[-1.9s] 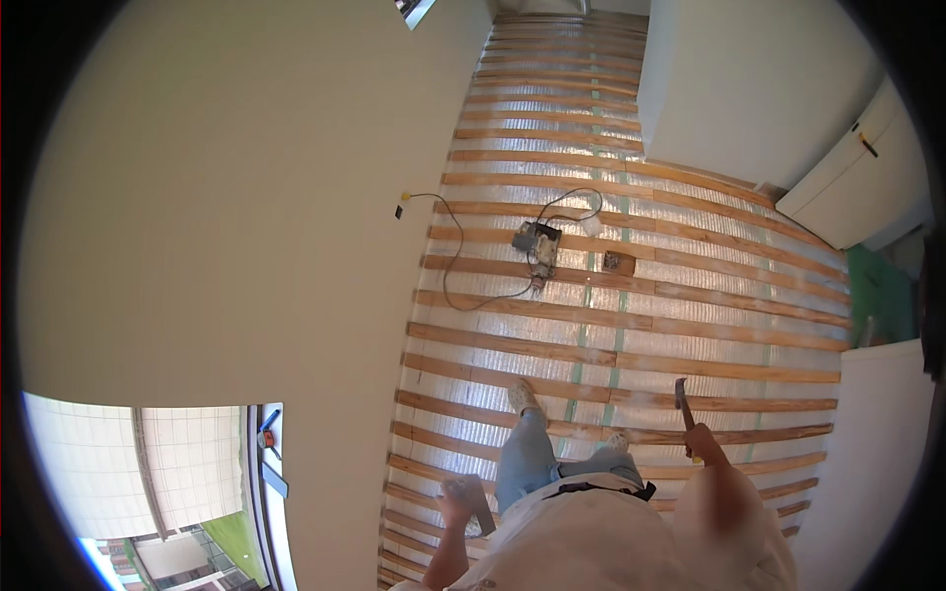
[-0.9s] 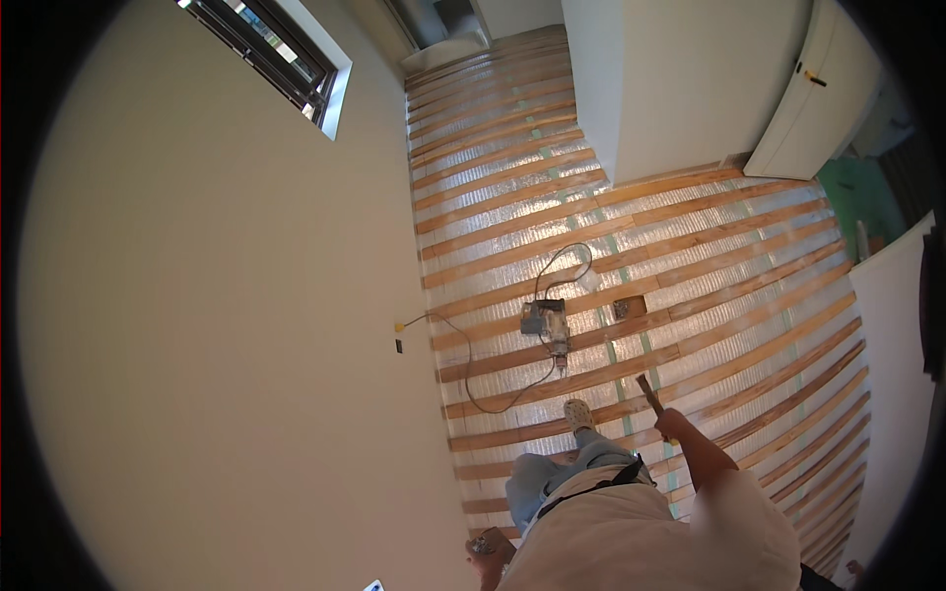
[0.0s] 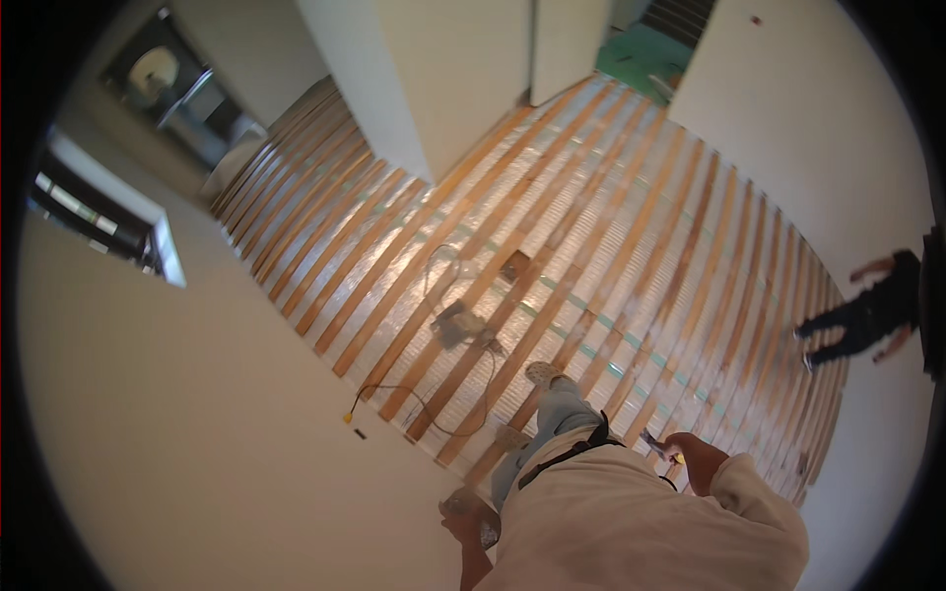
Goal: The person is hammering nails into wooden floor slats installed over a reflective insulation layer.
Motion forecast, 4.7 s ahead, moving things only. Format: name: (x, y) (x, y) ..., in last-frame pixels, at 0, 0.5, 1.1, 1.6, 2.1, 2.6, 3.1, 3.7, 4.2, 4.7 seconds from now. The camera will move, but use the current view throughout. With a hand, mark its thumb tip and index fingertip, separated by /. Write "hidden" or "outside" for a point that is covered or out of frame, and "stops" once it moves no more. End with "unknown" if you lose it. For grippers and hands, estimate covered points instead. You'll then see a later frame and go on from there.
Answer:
claw hammer: (659, 446) (614, 467) (613, 449) hidden hidden hidden (667, 413) (653, 394) (652, 437) (646, 427)
box of nails: (471, 513) (441, 476) (439, 458) (438, 441) (442, 444) (448, 473) (483, 515) (496, 525) (484, 513) (483, 513)
left hand: (480, 506)/(440, 504) (447, 459)/(418, 438) (441, 416)/(416, 383) (448, 418)/(424, 381) (443, 435)/(417, 397) (456, 483)/(418, 457) (500, 507)/(457, 503) (508, 520)/(472, 529) (494, 509)/(451, 514) (495, 510)/(454, 512)
right hand: (662, 461)/(665, 463) (611, 493)/(614, 494) (603, 476)/(603, 474) unknown

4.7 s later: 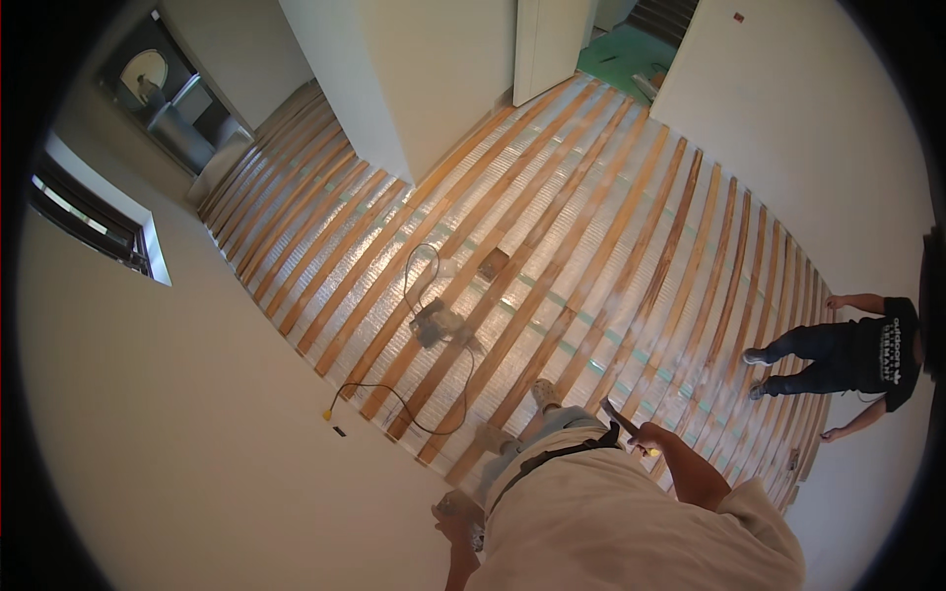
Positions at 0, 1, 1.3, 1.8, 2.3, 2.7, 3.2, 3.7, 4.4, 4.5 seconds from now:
claw hammer: (625, 423) (632, 427) (633, 421) (636, 420) (635, 414) (631, 421) (625, 435) (618, 420) (609, 402) (611, 405)
box of nails: (460, 510) (469, 515) (475, 520) (485, 523) (487, 521) (484, 524) (469, 517) (458, 517) (452, 512) (448, 510)
left hand: (472, 506)/(431, 508) (480, 512)/(439, 514) (490, 515)/(446, 520) (500, 519)/(457, 526) (498, 516)/(456, 523) (496, 519)/(454, 524) (479, 515)/(439, 515) (465, 517)/(425, 516) (467, 510)/(426, 514) (465, 508)/(423, 510)
right hand: (628, 444)/(636, 447) (637, 449)/(642, 450) (638, 440)/(644, 442) (641, 439)/(651, 440) (643, 433)/(654, 435) (642, 440)/(652, 440) (635, 454)/(644, 456) (626, 470)/(631, 470) (609, 423)/(617, 425) (612, 427)/(619, 430)

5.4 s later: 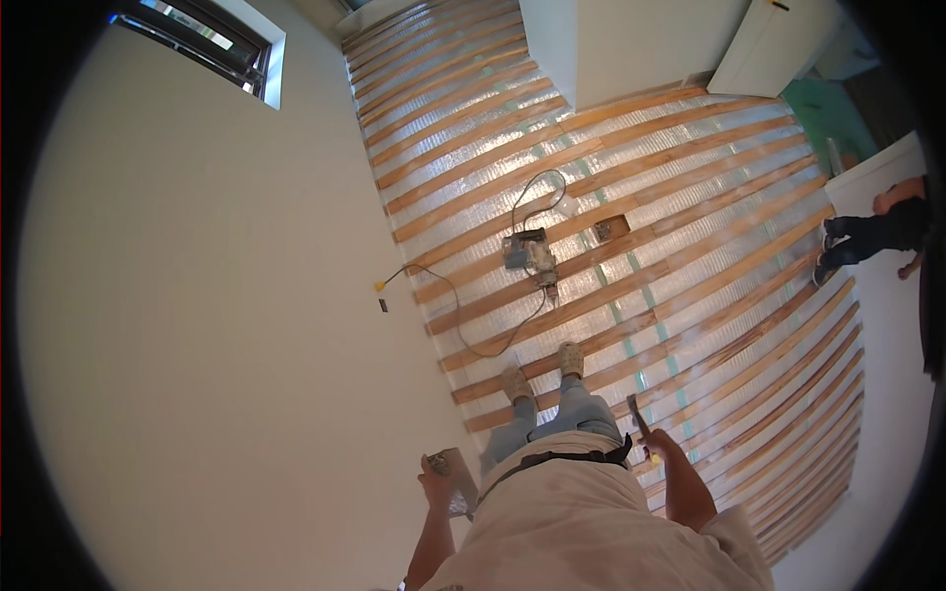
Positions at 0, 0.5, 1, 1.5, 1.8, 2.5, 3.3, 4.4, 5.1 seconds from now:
claw hammer: (640, 423) (652, 360) (609, 383) (597, 424) (585, 367) (496, 279) stops
box of nails: (455, 477) (456, 484) (411, 430) (399, 401) (414, 392) (439, 304) stops
power cord with yellow plug: (458, 328) (458, 328) (458, 328) (458, 328) (458, 328) (458, 328) (439, 281) (509, 250) (531, 253)
left hand: (463, 475)/(422, 457) (464, 486)/(423, 468) (431, 432)/(395, 410) (428, 409)/(397, 381) (438, 402)/(409, 383) (453, 311)/(433, 300) (454, 304)/(434, 291) (452, 308)/(430, 292) (445, 313)/(424, 297)
right hand: (637, 442)/(642, 447) (651, 385)/(657, 389) (613, 406)/(621, 411) (603, 438)/(608, 443) (589, 390)/(606, 394) (516, 296)/(518, 287) (426, 265)/(431, 263) (544, 300)/(547, 300) (521, 298)/(520, 288)

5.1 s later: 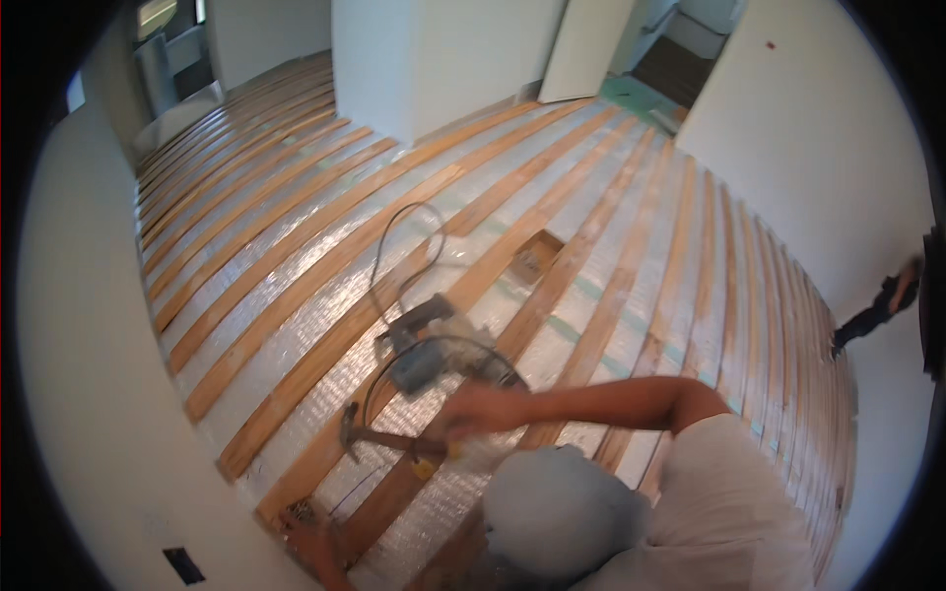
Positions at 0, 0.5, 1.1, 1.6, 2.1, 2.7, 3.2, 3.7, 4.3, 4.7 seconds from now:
claw hammer: (387, 440) (387, 440) (387, 440) (376, 433) (381, 432) (386, 440) (384, 428) (390, 430) (363, 434) (339, 410)
power cord with yellow plug: (436, 338) (517, 276) (495, 330) stops
left hand: (327, 527)/(277, 511) (331, 521)/(280, 509) (309, 502)/(271, 499) (323, 539)/(322, 538) (324, 545)/(322, 545) (322, 555)/(316, 553) (293, 537)/(290, 537) (276, 426)/(276, 428) (285, 402)/(287, 403) (277, 412)/(278, 410)
right hand: (457, 439)/(445, 422) (608, 283)/(613, 266) (447, 452)/(436, 434) (419, 453)/(426, 451) (416, 460)/(424, 462) (415, 470)/(421, 471) (419, 456)/(426, 459) (431, 456)/(434, 456) (433, 461)/(440, 458) (398, 450)/(409, 453)

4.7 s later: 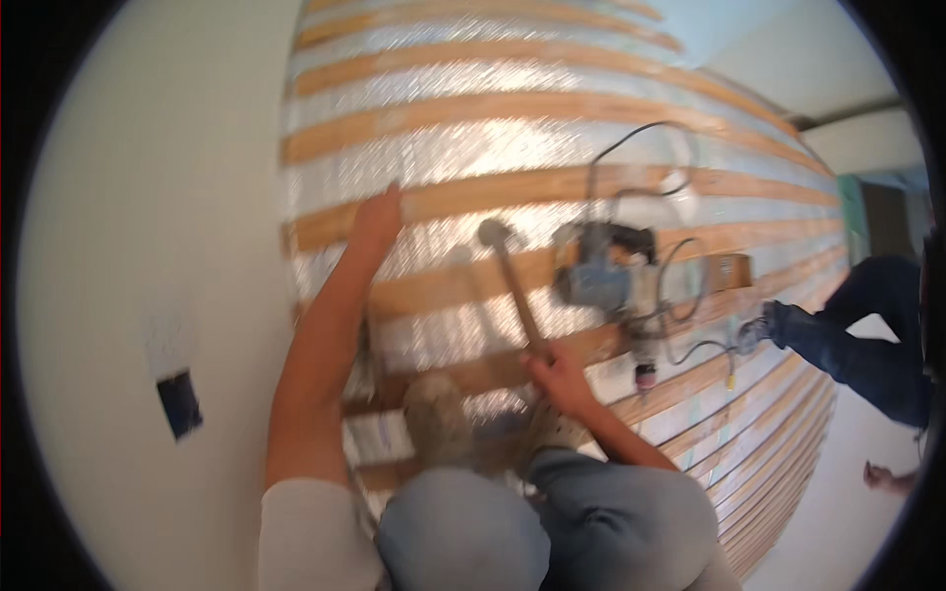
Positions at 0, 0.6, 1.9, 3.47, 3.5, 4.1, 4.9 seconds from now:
claw hammer: (517, 293) (494, 298) (505, 294) (450, 231) (450, 229) (453, 229) (467, 244)
metal nail: hidden hidden (332, 351) (358, 220) (361, 218) (372, 189) (383, 193)
left hand: (394, 202)/(395, 200) (416, 376)/(418, 374) (347, 361)/(339, 361) (382, 232)/(377, 226) (384, 228)/(379, 223) (393, 208)/(391, 203) (405, 209)/(401, 204)
right hand: (522, 356)/(523, 361) (501, 347)/(504, 352) (514, 342)/(519, 335) (469, 259)/(486, 272) (467, 257)/(485, 271) (472, 256)/(487, 270) (484, 285)/(490, 300)

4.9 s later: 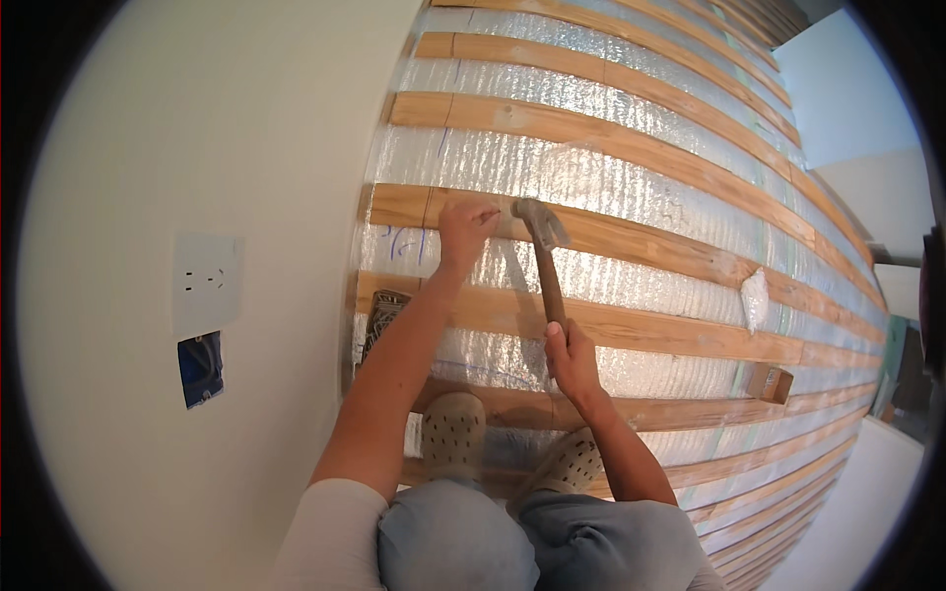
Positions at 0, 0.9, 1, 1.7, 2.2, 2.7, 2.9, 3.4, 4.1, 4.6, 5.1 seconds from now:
claw hammer: (548, 278) (536, 256) (550, 242) (754, 319) (736, 317) (711, 319) (550, 240) (548, 242) (598, 299) (593, 347) (593, 317)
metal nail: (497, 213) (473, 221) (471, 222) (471, 222) (471, 222) (471, 222) hidden hidden hidden hidden hidden
left hand: (495, 217)/(492, 211) (403, 228)/(409, 195) (399, 231)/(407, 196) (398, 230)/(406, 197) (400, 233)/(407, 197) (403, 229)/(410, 194) (408, 234)/(417, 199) (404, 231)/(411, 195) (409, 221)/(409, 181) (412, 213)/(414, 188) (409, 220)/(409, 189)
right hand: (552, 325)/(550, 340) (551, 301)/(553, 321) (558, 303)/(555, 329) (667, 366)/(626, 303) (667, 346)/(623, 303) (639, 339)/(611, 298) (567, 287)/(573, 303) (565, 279)/(569, 305) (607, 335)/(601, 363) (599, 395)/(609, 418) (593, 381)/(611, 394)

